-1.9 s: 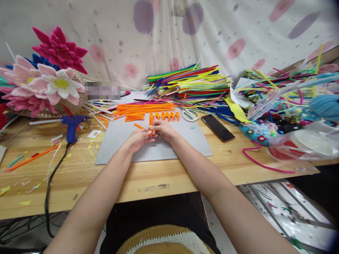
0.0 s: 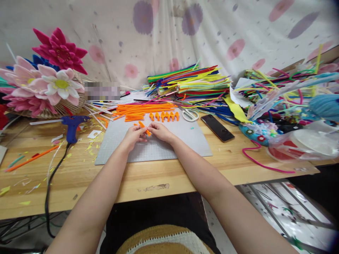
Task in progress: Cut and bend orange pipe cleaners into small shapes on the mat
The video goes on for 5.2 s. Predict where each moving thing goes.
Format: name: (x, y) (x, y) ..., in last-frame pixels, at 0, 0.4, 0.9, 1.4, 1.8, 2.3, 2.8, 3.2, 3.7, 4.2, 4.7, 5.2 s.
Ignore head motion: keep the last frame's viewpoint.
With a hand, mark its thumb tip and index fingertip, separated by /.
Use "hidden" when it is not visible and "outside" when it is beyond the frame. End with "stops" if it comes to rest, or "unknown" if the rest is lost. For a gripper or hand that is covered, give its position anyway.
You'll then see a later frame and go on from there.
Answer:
folded orange pipe cleaner: (145, 128) (145, 128) (150, 132) (148, 132) (145, 126) (145, 130) (148, 135) stops

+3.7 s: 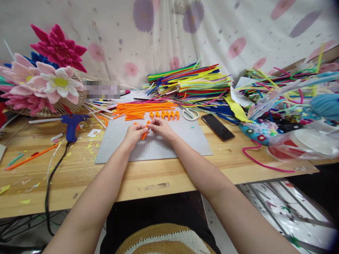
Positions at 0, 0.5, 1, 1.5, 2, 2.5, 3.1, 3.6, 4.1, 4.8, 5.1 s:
folded orange pipe cleaner: (146, 132) (146, 134) (146, 134) (146, 133) (145, 135) (147, 130) (147, 129) (142, 124) (144, 125) (152, 127) (153, 127)
left hand: (151, 129)/(148, 130) (151, 131)/(151, 131) (150, 129)/(149, 128) (152, 129)/(149, 129) (148, 130)/(148, 129) (149, 126)/(148, 126) (150, 128)/(147, 129) (147, 121)/(145, 123) (148, 127)/(148, 131) (153, 127)/(153, 129) (154, 127)/(154, 128)

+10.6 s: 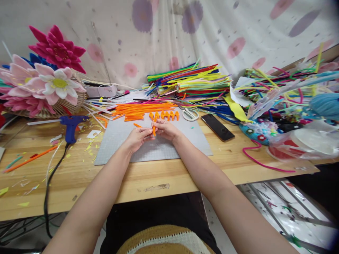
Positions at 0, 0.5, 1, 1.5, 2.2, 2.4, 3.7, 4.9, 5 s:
folded orange pipe cleaner: (154, 129) (152, 129) (152, 127) (153, 131) (155, 133) (156, 134) (151, 133) (143, 132) (142, 133)
white-handled scissors: (189, 114) (189, 114) (189, 114) (189, 114) (189, 114) (189, 114) (189, 114) (192, 114) (183, 120)
left hand: (154, 131)/(154, 132) (153, 129)/(153, 130) (156, 132)/(152, 132) (149, 128)/(147, 128) (153, 133)/(152, 137) (156, 135)/(154, 138) (148, 123)/(149, 124) (148, 126)/(147, 127) (148, 127)/(147, 128)
right hand: (151, 124)/(154, 126) (150, 122)/(155, 125) (147, 124)/(155, 127) (147, 125)/(151, 129) (155, 134)/(157, 136) (158, 134)/(160, 136) (145, 127)/(146, 132) (185, 119)/(191, 116) (177, 124)/(183, 120)

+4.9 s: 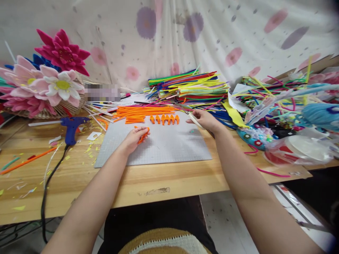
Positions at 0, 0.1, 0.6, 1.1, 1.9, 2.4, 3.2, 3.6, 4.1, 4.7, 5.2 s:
white-handled scissors: (193, 119) (183, 124) (166, 136) (166, 136) (165, 137) (165, 137) (165, 137) (165, 136) (165, 135) (185, 121) (186, 118)
left hand: (150, 130)/(148, 130) (150, 131)/(148, 131) (150, 134)/(148, 134) (150, 136)/(149, 135) (150, 136)/(150, 137) (149, 136)/(149, 135) (151, 136)/(150, 136) (152, 133)/(150, 134) (153, 132)/(150, 132) (146, 123)/(146, 128) (140, 121)/(139, 125)
right hand: (186, 123)/(191, 120) (178, 128)/(183, 124) (165, 143)/(169, 136) (165, 142)/(170, 137) (164, 142)/(169, 138) (164, 140)/(169, 137) (165, 139)/(169, 138) (164, 139)/(168, 137) (165, 138)/(169, 137) (183, 125)/(188, 122) (185, 119)/(187, 116)

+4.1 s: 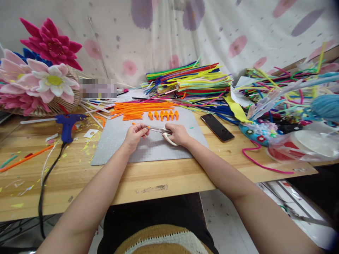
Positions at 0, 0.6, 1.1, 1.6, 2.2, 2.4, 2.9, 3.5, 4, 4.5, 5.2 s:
white-handled scissors: (163, 132) (184, 116) (185, 114) (189, 116) stops
left hand: (150, 129)/(148, 129) (142, 120)/(144, 124) (137, 117)/(136, 122) (139, 117)/(138, 121) (148, 124)/(143, 125) (148, 125)/(145, 126) (147, 122)/(147, 124) (150, 127)/(149, 126) (149, 127)/(149, 124) (147, 129)/(149, 124) (149, 129)/(148, 129)
right hand: (163, 135)/(167, 134) (182, 121)/(187, 118) (185, 114)/(187, 112) (142, 133)/(143, 135) (146, 131)/(146, 132) (145, 130)/(146, 132) (147, 131)/(147, 133) stops

